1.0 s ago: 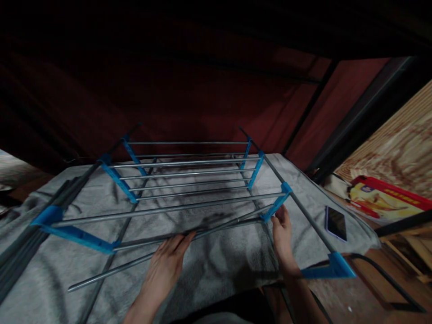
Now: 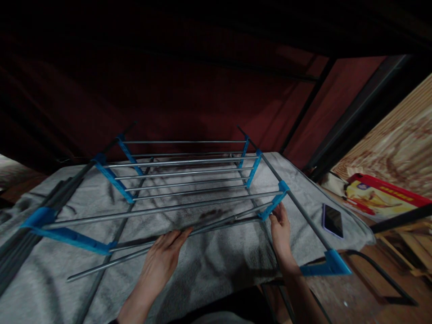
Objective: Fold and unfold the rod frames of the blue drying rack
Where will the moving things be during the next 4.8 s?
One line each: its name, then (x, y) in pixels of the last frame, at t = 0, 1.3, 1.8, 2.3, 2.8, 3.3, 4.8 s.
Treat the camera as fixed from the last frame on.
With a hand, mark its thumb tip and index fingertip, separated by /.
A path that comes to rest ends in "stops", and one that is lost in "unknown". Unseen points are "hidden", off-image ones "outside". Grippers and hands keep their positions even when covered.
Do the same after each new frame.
gray metal rod: (188, 234) (187, 226) (184, 232) (186, 227) (180, 227) (178, 224) (175, 216)
left hand: (175, 244)/(192, 229) (174, 235)/(193, 221) (183, 235)/(193, 223) (191, 234)/(196, 219) (134, 272)/(146, 258) (54, 237)/(77, 231) (56, 230)/(70, 235)

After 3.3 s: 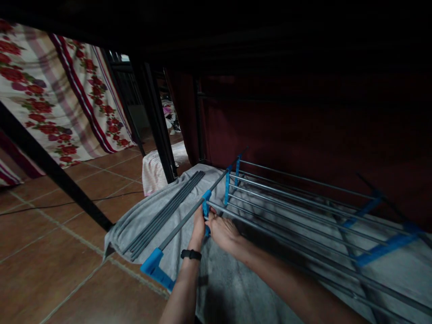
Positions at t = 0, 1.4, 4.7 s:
gray metal rod: (271, 248) (271, 239) (297, 255)
left hand: (202, 204)/(207, 206) (204, 201)/(207, 207) (255, 276)/(268, 262)
right hand: (207, 222)/(209, 221) (209, 218)/(211, 218) outside

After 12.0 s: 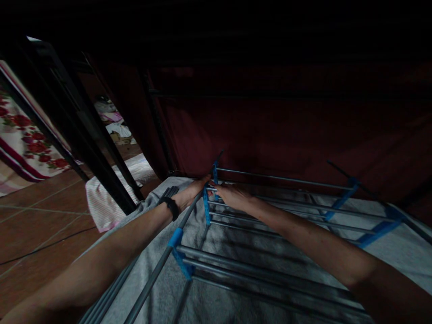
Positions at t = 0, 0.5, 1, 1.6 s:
right hand: (216, 195)/(209, 183) (216, 195)/(209, 185) (215, 195)/(212, 193) (214, 194)/(212, 195)

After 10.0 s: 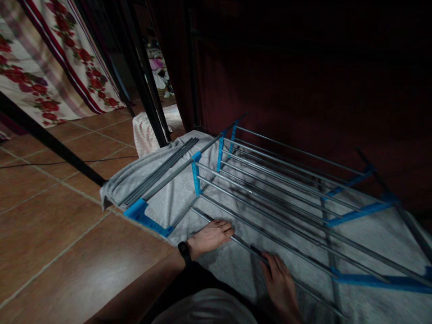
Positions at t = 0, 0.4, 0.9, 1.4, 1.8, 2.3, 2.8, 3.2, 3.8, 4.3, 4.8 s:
gray metal rod: (251, 250) (251, 247) (250, 245) (240, 237) (245, 234) (245, 230) (248, 228) (249, 227) (254, 230) stops
left hand: (232, 240)/(232, 236) (232, 238)/(233, 237) (232, 236)/(235, 236) (223, 230)/(230, 230) (223, 229)/(226, 224) (222, 228)/(225, 223) (225, 226)/(228, 221) (226, 223)/(230, 219) (224, 221)/(235, 219) (227, 220)/(237, 221) (235, 225)/(242, 222)
right hand: (263, 264)/(261, 257) (257, 258)/(254, 251) (260, 254)/(256, 250) (257, 249)/(255, 247) (265, 247)/(262, 246) (267, 242)/(264, 242) (269, 240)/(266, 239) stops

